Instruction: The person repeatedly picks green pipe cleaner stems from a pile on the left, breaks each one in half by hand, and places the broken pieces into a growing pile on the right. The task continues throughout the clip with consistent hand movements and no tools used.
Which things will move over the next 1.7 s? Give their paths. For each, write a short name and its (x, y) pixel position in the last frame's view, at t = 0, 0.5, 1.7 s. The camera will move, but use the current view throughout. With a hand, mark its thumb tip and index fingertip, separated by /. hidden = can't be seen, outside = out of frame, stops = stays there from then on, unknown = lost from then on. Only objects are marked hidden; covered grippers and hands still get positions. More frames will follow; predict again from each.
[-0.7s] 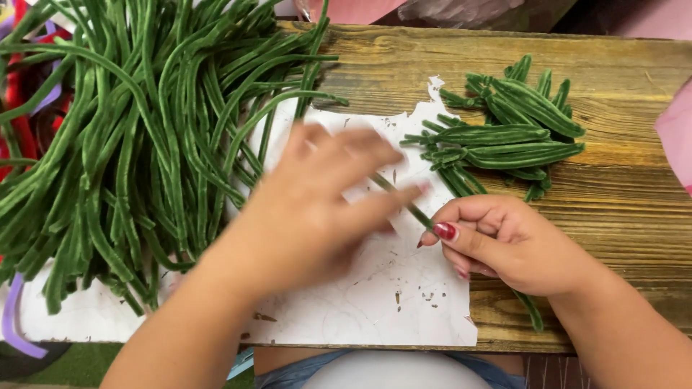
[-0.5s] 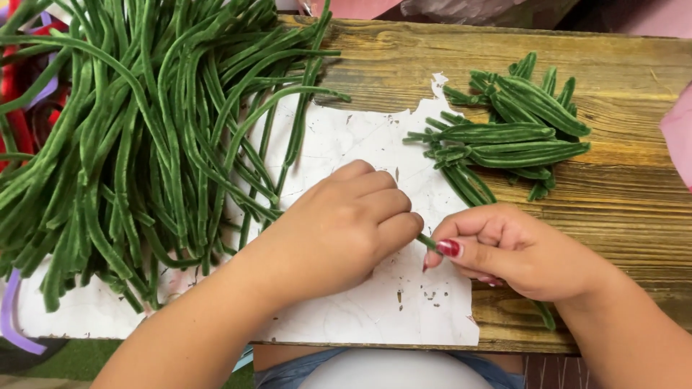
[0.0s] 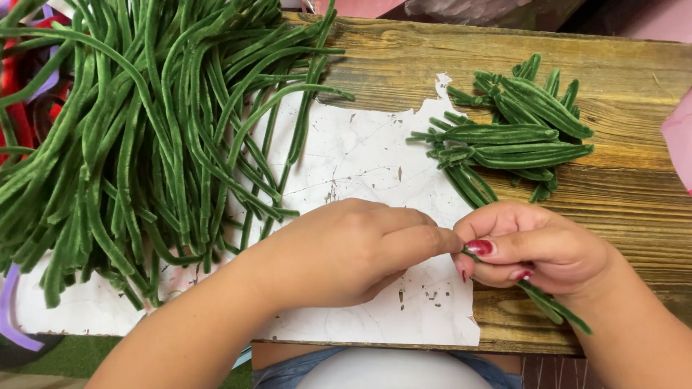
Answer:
green pipe cleaner: (467, 254) (456, 258) (427, 195)
left hand: (394, 258)/(452, 244) (439, 252)/(441, 241) (430, 212)/(406, 232)
right hand: (479, 248)/(462, 274) (467, 261)/(454, 282) (444, 239)/(438, 243)

